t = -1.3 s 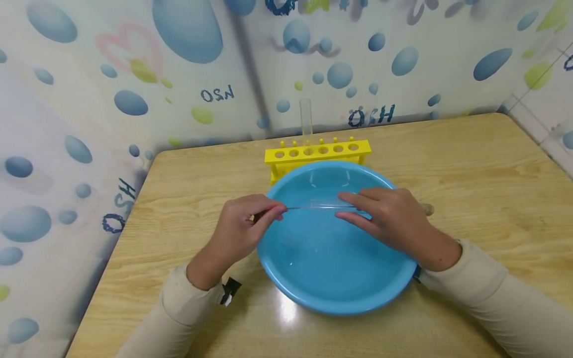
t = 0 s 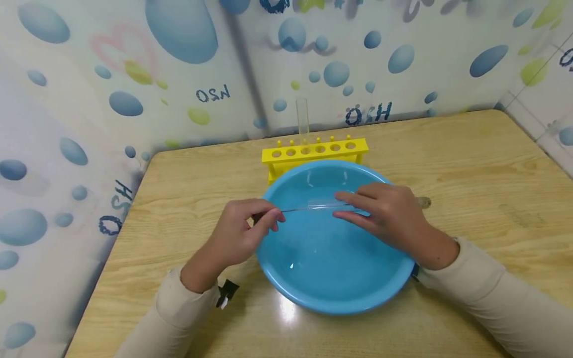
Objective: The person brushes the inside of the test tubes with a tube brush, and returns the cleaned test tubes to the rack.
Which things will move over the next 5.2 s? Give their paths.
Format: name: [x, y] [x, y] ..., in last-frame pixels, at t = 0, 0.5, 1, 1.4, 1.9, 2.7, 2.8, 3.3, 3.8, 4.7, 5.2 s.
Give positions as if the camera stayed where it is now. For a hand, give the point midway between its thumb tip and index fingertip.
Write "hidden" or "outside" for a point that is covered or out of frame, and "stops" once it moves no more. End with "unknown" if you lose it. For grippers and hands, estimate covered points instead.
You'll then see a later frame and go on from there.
wire-handled tube brush: [342, 207] [342, 206] [340, 207] [339, 209] [340, 208] [333, 207] [329, 208] [311, 210] [296, 211] [282, 212] [287, 210]
left hand: [277, 219] [278, 214] [278, 212] [276, 215] [275, 216] [256, 219] [251, 221] [232, 222] [216, 222] [198, 222] [207, 224]

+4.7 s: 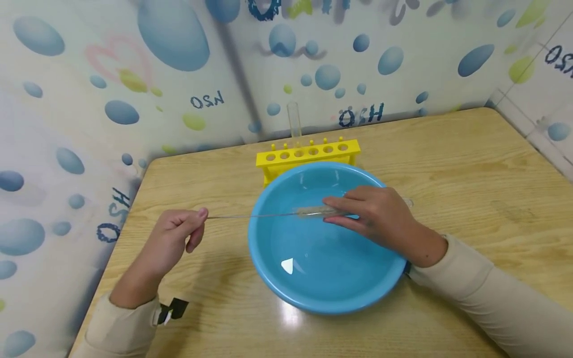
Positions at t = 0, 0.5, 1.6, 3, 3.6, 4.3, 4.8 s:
wire-handled tube brush: [276, 215] [281, 213] [321, 213] [334, 205] stops
left hand: [193, 227] [202, 229] [251, 231] [270, 211] [269, 212] [262, 220] [261, 218]

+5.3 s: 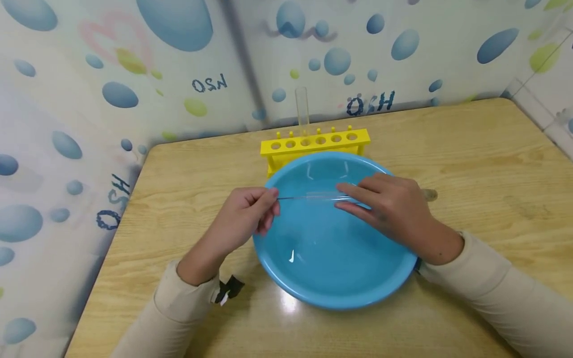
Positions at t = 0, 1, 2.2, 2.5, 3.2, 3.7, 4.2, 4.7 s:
clear glass test tube: [372, 196] [369, 198] [362, 197] [362, 198] [363, 197] [361, 198] stops
wire-handled tube brush: [346, 197] [344, 201] [336, 201] [335, 200] [326, 197] [312, 201] [294, 203] [281, 204]
left hand: [273, 205] [280, 208] [259, 206] [258, 204] [248, 200] [233, 204] [216, 208] [202, 209]

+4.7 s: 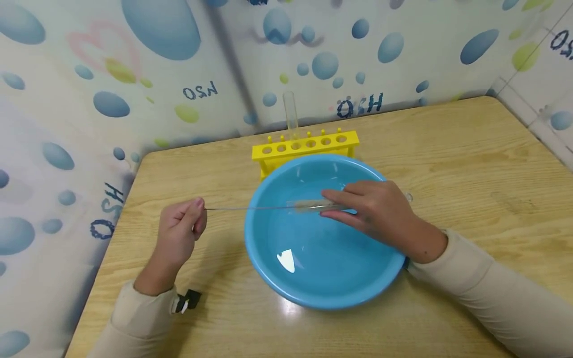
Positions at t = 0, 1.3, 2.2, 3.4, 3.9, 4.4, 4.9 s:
wire-handled tube brush: [272, 208] [269, 208] [275, 208] [277, 209] [279, 208] [318, 207] [331, 204]
left hand: [194, 216] [194, 213] [202, 217] [204, 213] [206, 211] [248, 215] [268, 213]

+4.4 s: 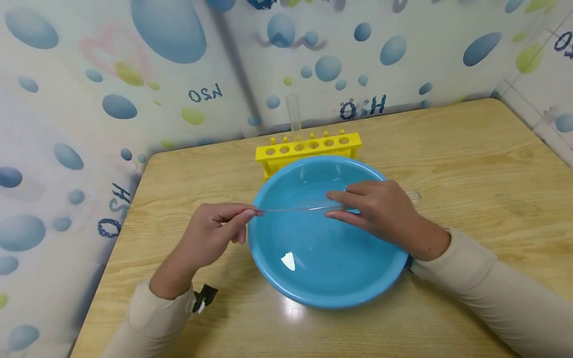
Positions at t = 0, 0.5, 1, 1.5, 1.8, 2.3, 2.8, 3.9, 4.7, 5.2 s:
wire-handled tube brush: [321, 208] [333, 205] [334, 202] [334, 199] [334, 198] [337, 196] [339, 195] [340, 196] [338, 197] [341, 200]
left hand: [252, 216] [271, 213] [262, 217] [262, 211] [259, 209] [270, 197] [274, 197] [268, 206] [264, 207] [275, 205]
right hand: [323, 209] [326, 209] [326, 203] [328, 202] [329, 199] [330, 197] [332, 196] [331, 199] stops

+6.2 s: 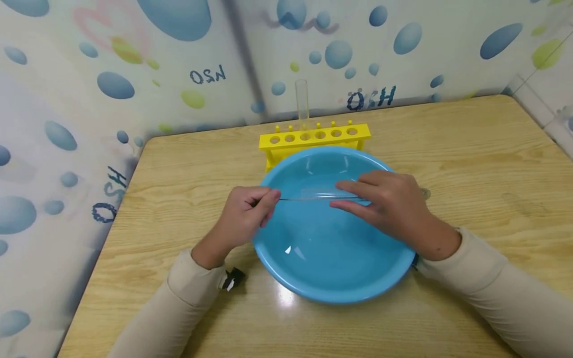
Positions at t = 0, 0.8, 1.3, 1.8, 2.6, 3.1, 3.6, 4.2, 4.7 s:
clear glass test tube: [365, 195] [364, 194] [367, 194] [380, 190] [407, 192] [425, 196] [440, 189] [417, 102] [376, 76]
wire-handled tube brush: [343, 197] [309, 199] [288, 201] [283, 201] [290, 203] [282, 205] [260, 207] [298, 228] [313, 226]
left hand: [268, 207] [231, 210] [207, 212] [199, 210] [207, 215] [199, 216] [189, 214] [236, 219] [253, 215]
right hand: [330, 199] [330, 200] [332, 200] [341, 199] [373, 201] [389, 203] [410, 191] [401, 107] [362, 76]

